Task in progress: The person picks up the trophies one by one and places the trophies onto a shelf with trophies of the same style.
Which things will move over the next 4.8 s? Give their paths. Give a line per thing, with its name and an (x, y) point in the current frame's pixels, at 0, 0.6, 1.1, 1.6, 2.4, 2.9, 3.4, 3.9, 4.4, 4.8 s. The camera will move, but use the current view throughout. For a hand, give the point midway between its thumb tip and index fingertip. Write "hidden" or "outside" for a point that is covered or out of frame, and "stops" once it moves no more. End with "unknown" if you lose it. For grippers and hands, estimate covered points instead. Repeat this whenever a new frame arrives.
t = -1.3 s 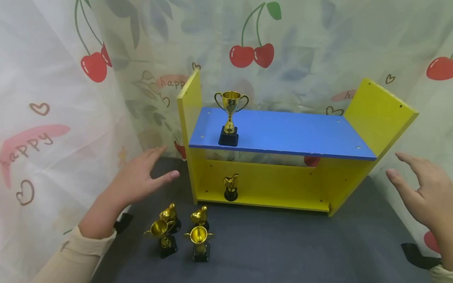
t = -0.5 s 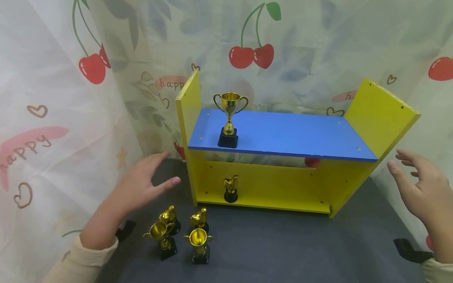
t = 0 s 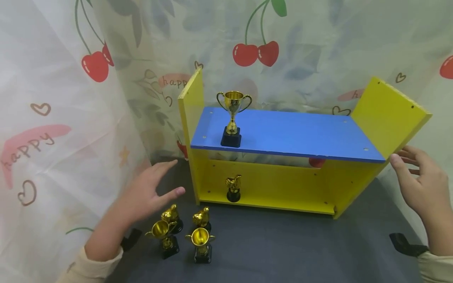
left hand: (182, 174) (194, 191) (200, 206) (205, 220) (209, 229) (208, 230) stops
right hand: (393, 150) (389, 145) (384, 144) (382, 142) (376, 145) (372, 147) (369, 146) stops

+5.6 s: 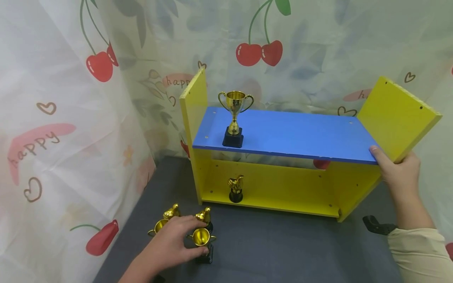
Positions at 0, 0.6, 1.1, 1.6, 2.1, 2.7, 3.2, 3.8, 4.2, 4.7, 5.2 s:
gold two-handled cup trophy with black base: (202, 244) (202, 244) (202, 245) (205, 244) (211, 240) (218, 236) (222, 231) (227, 228) (228, 224) (234, 223) (240, 220)
left hand: (210, 236) (210, 236) (209, 236) (212, 233) (218, 230) (224, 224) (228, 219) (233, 217) (236, 212) (242, 211) (247, 208)

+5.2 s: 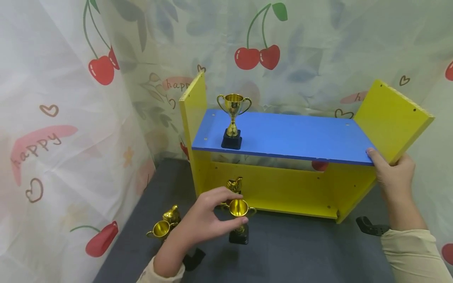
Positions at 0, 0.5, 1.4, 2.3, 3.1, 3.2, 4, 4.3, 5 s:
gold two-handled cup trophy with black base: (239, 220) (239, 215) (243, 207) (252, 202) (260, 194) (261, 193) (267, 181) (268, 173) (274, 163)
left hand: (245, 209) (245, 201) (248, 194) (258, 186) (267, 181) (268, 180) (276, 170) (275, 161) (283, 151)

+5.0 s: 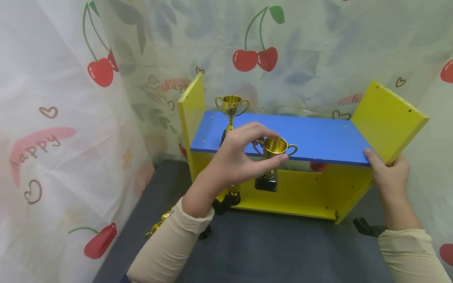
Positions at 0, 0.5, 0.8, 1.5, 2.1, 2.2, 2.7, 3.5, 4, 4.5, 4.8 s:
gold two-handled cup trophy with black base: (271, 164) (276, 152) (279, 146) (281, 137) (283, 130) stops
left hand: (280, 151) (286, 138) (289, 133) (293, 120) (295, 113) (295, 111) (295, 107) (294, 107) (289, 107) (284, 111) (283, 117)

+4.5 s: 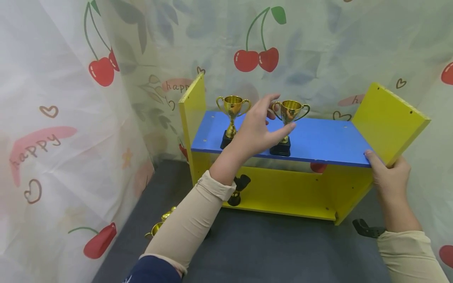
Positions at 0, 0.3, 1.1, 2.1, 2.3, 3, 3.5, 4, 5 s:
left hand: (286, 112) (285, 117) (279, 128) (276, 138) (276, 139) (270, 147) (265, 154) (258, 165) (236, 174)

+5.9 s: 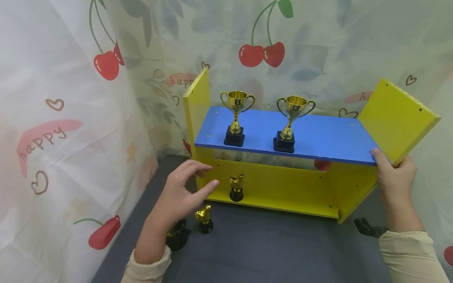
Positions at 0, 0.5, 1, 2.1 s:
left hand: (216, 176) (201, 177) (187, 182) (176, 203)

